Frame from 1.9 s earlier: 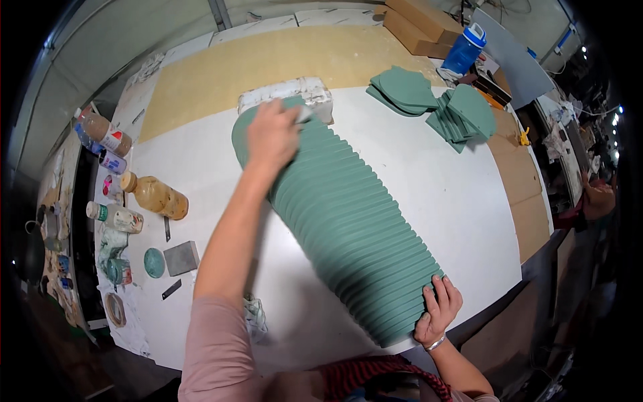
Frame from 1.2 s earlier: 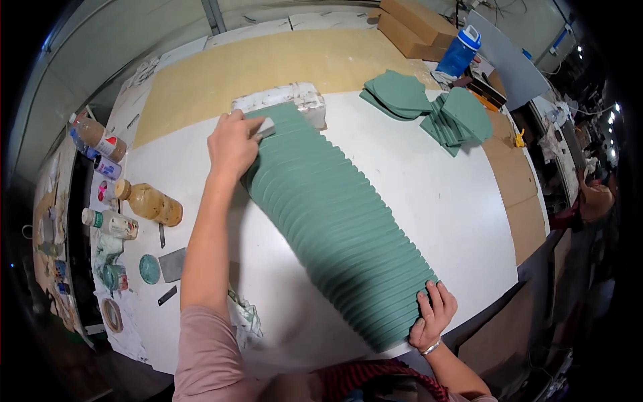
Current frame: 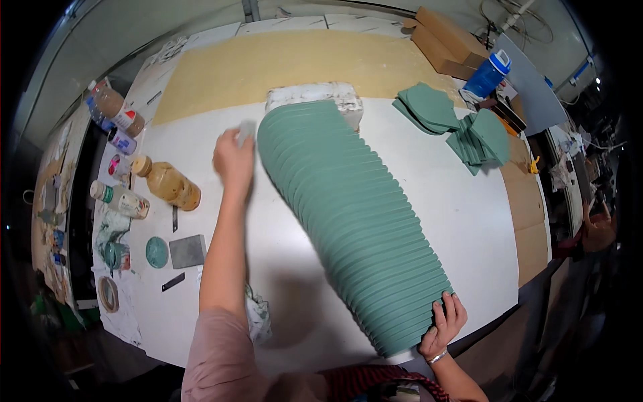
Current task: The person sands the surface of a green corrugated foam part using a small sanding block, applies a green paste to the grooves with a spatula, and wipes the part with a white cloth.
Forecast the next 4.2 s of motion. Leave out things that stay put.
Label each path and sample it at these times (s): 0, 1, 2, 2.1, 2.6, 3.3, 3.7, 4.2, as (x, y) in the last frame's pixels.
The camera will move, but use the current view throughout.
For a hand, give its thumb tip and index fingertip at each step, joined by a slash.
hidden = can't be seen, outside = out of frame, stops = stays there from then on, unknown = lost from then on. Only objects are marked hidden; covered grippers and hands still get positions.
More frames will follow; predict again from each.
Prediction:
small grey sanding block: (245, 134) (259, 146) (281, 154) (265, 179) (256, 188) (296, 158) (366, 143) (304, 156)
left hand: (250, 137)/(238, 131) (267, 149)/(252, 151) (288, 158)/(273, 155) (273, 177)/(261, 175) (266, 192)/(255, 187) (294, 163)/(296, 146) (359, 146)/(365, 132) (292, 163)/(298, 143)

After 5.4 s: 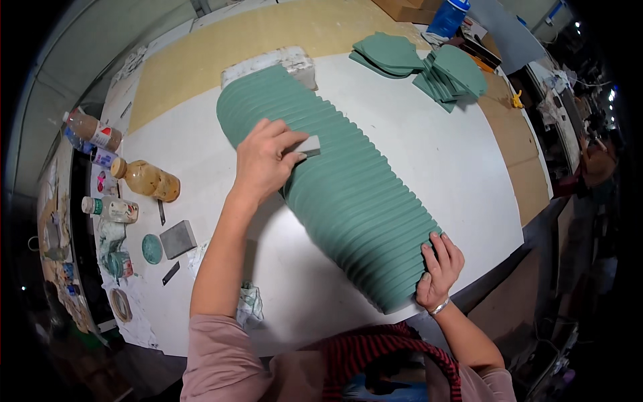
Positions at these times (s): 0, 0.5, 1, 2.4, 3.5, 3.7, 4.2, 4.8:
small grey sanding block: (307, 147) (319, 141) (295, 151) (349, 145) (344, 143) (376, 126) (304, 220) (393, 186)
left hand: (299, 155)/(304, 138) (315, 147)/(321, 131) (290, 160)/(294, 141) (336, 145)/(348, 136) (334, 139)/(346, 132) (365, 129)/(374, 119) (287, 222)/(301, 209) (377, 185)/(393, 175)

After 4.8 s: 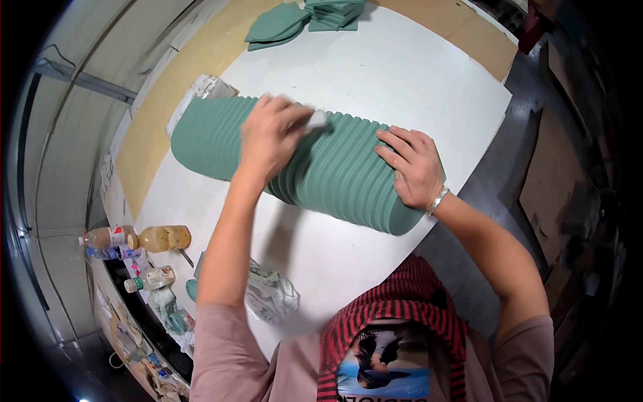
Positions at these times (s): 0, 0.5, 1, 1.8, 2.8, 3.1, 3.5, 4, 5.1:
small grey sanding block: (316, 120) (350, 115) (345, 135) (345, 133) (325, 228) (329, 216) (308, 213) (297, 240) (208, 332)
left hand: (304, 128)/(309, 111) (337, 123)/(345, 110) (326, 145)/(332, 128) (329, 141)/(333, 130) (323, 231)/(315, 221) (331, 219)/(322, 211) (321, 217)/(309, 211) (316, 239)/(304, 229) (192, 328)/(188, 329)
right hand: (400, 171)/(383, 148) (397, 171)/(379, 148) (395, 172)/(378, 150) (394, 170)/(377, 148) (397, 171)/(379, 148) (396, 170)/(379, 146) (400, 166)/(380, 142) (397, 164)/(385, 137) (416, 141)/(399, 116)

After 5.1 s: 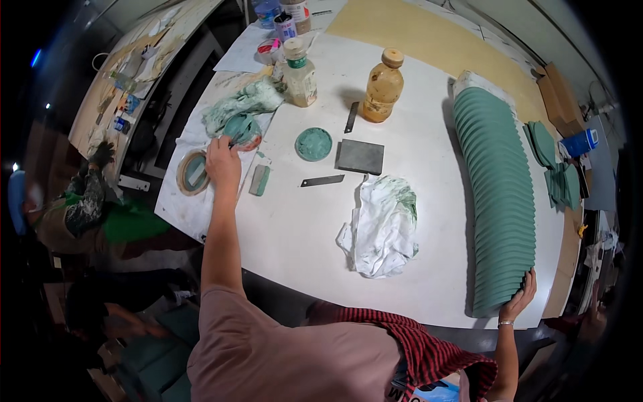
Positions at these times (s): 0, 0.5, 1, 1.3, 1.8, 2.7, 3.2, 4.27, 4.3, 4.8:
paste-coated metal spatula: (234, 140) (236, 144) (340, 111) (441, 131) (486, 122) (501, 121) (503, 123) (507, 128) stops
left hand: (234, 146)/(231, 141) (231, 149)/(229, 146) (324, 121)/(332, 115) (428, 117)/(432, 113) (482, 103)/(481, 104) (504, 109)/(502, 108) (506, 111)/(504, 110) stops
right hand: (523, 289)/(529, 272) (520, 294)/(528, 278) (516, 295)/(523, 279) (514, 296)/(519, 281) (510, 301)/(515, 288) unknown

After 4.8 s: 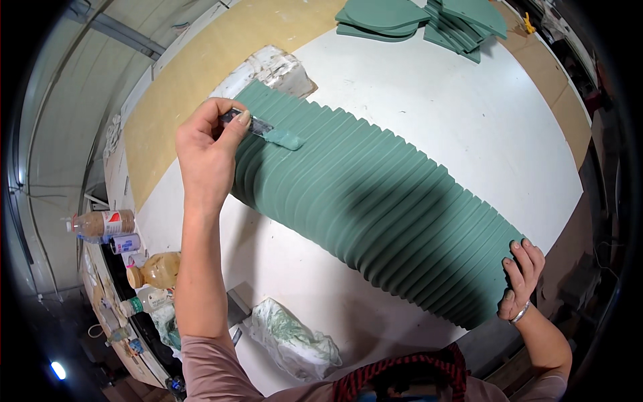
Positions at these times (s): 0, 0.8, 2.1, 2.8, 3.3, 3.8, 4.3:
paste-coated metal spatula: (267, 132) (291, 121) (246, 156) (236, 159) (254, 159) stops
left hand: (245, 116)/(246, 115) (270, 103)/(269, 102) (222, 140)/(221, 139) (205, 165)/(211, 167) (227, 161)/(231, 165) stops

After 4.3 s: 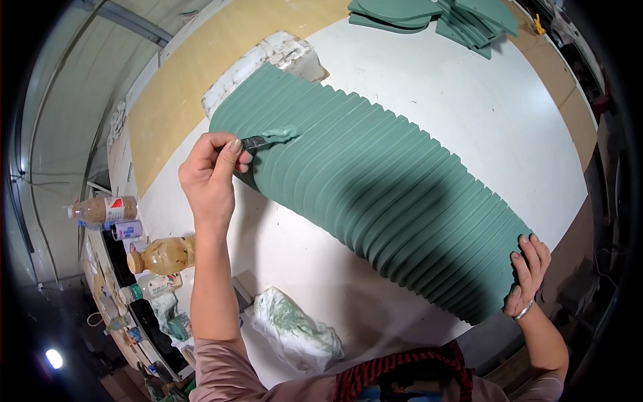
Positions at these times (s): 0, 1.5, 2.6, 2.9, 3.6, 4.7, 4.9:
paste-coated metal spatula: (266, 139) (244, 175) (261, 196) (259, 193) (266, 191) (268, 198) (267, 199)
left hand: (236, 140)/(239, 143) (221, 186)/(222, 184) (249, 214)/(251, 210) (243, 212)/(247, 210) (248, 208)/(252, 206) (250, 214)/(254, 213) (249, 215)/(253, 214)
right hand: (514, 285)/(514, 254) (516, 284)/(517, 252) (520, 279)/(522, 244) stops

